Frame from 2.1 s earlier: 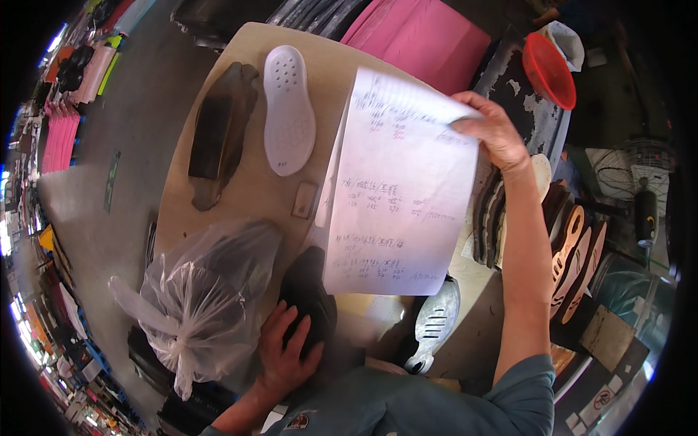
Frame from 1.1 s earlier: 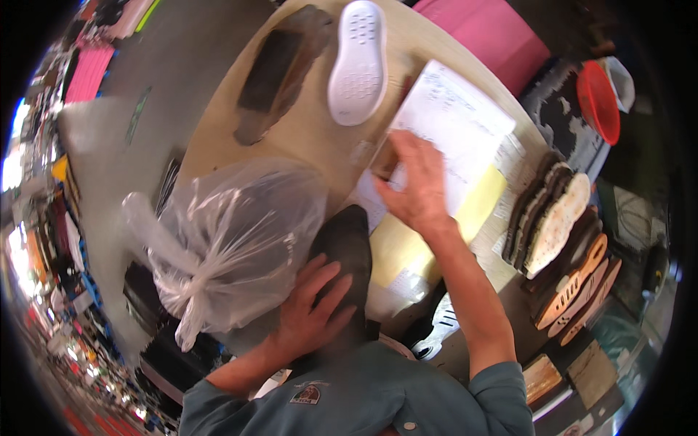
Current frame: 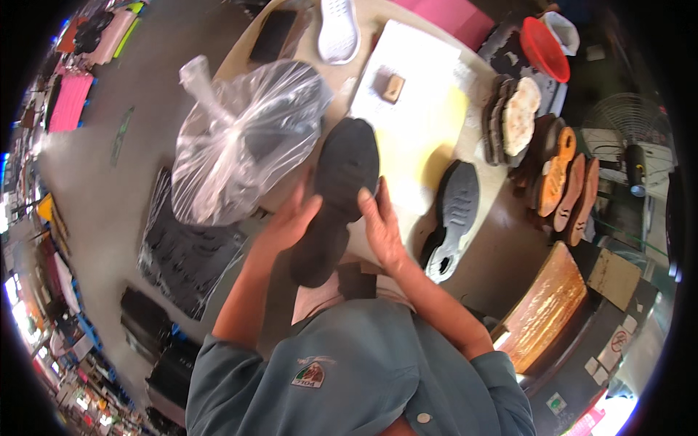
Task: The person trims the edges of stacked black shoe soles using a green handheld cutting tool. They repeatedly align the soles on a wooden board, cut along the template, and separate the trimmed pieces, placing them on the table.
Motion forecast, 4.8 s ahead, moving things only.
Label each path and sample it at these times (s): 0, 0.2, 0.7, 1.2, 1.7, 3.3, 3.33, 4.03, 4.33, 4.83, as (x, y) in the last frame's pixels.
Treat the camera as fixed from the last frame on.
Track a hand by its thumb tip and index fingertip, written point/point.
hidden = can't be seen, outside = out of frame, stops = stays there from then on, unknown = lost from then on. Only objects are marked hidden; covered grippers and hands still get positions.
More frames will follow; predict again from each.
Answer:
stack of black shoe soles: (338, 198) (336, 202) (341, 209) (364, 204) (364, 204) (364, 204) (364, 204) hidden hidden hidden
stack of black shoe soles: (453, 220) (453, 220) (453, 220) (453, 220) (442, 216) (504, 373) (503, 376) (496, 364) (497, 367) (499, 369)
left hand: (321, 198)/(311, 164) (324, 192)/(315, 164) (300, 200)/(321, 182) (295, 212)/(289, 184) (437, 217)/(427, 214) (533, 360)/(516, 362) (533, 366)/(516, 370) (503, 361)/(523, 342) (503, 367)/(523, 348) (502, 369)/(526, 358)
right hand: (361, 191)/(373, 176) (355, 182)/(372, 171) (353, 208)/(374, 200) (377, 232)/(391, 216) (452, 202)/(450, 212) (502, 384)/(501, 378) (502, 388)/(500, 382) (499, 376)/(502, 368) (495, 377)/(501, 387) (476, 378)/(486, 389)

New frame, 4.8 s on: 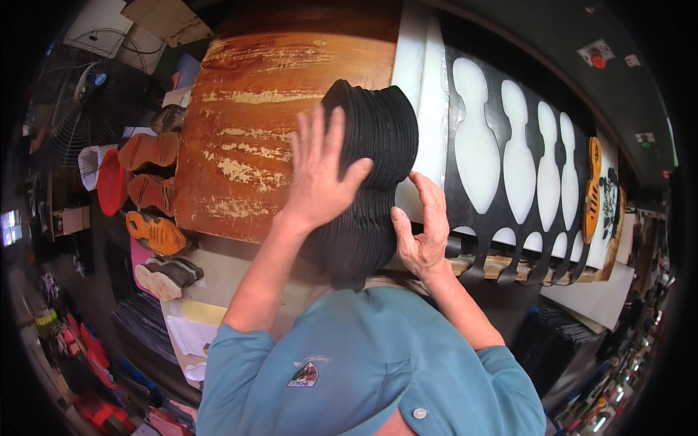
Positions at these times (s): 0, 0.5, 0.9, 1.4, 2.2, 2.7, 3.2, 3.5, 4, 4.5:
stack of black shoe soles: (365, 180) (359, 178) (352, 178) (336, 176) (326, 175) (319, 175) (320, 175) (317, 177) (314, 179) (315, 171)
left hand: (369, 161)/(336, 108) (370, 166)/(351, 114) (374, 172)/(380, 128) (347, 167)/(344, 119) (377, 195)/(376, 131) (371, 198)/(366, 139) (352, 194)/(345, 131) (276, 158)/(251, 116) (255, 153)/(240, 122) (252, 148)/(239, 123)
right hand: (398, 209)/(418, 174) (403, 215)/(418, 179) (398, 212)/(412, 177) (396, 213)/(407, 183) (398, 213)/(409, 185) (399, 214)/(408, 188) (397, 215)/(406, 188) (397, 215)/(403, 192) (401, 217)/(405, 194) outside

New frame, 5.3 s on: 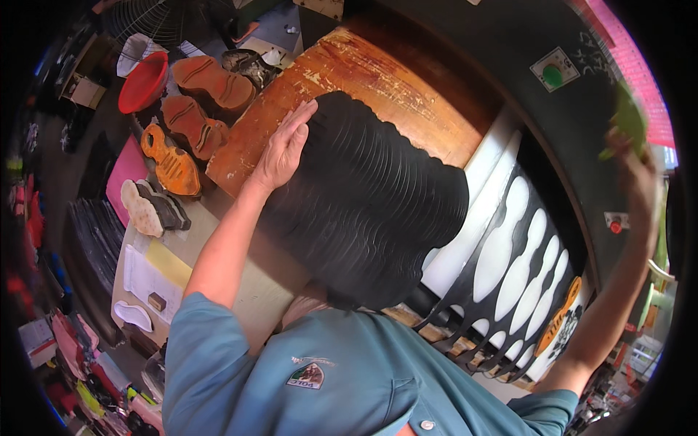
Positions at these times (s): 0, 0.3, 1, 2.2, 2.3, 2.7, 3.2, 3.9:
green-handled tool with metal nozzle and hose: (627, 118) (486, 259) (473, 245) (479, 266) (494, 265) (476, 275) (507, 283) (476, 296)
left hand: (306, 126)/(315, 105) (308, 124)/(318, 106) (318, 129)/(318, 99) stops
right hand: (619, 145)/(618, 131) (480, 265)/(485, 249) (471, 255)/(486, 255) (478, 273)/(490, 270) (489, 271)/(501, 269) (476, 278)/(487, 276) (507, 286)/(516, 287) (478, 301)/(489, 298)

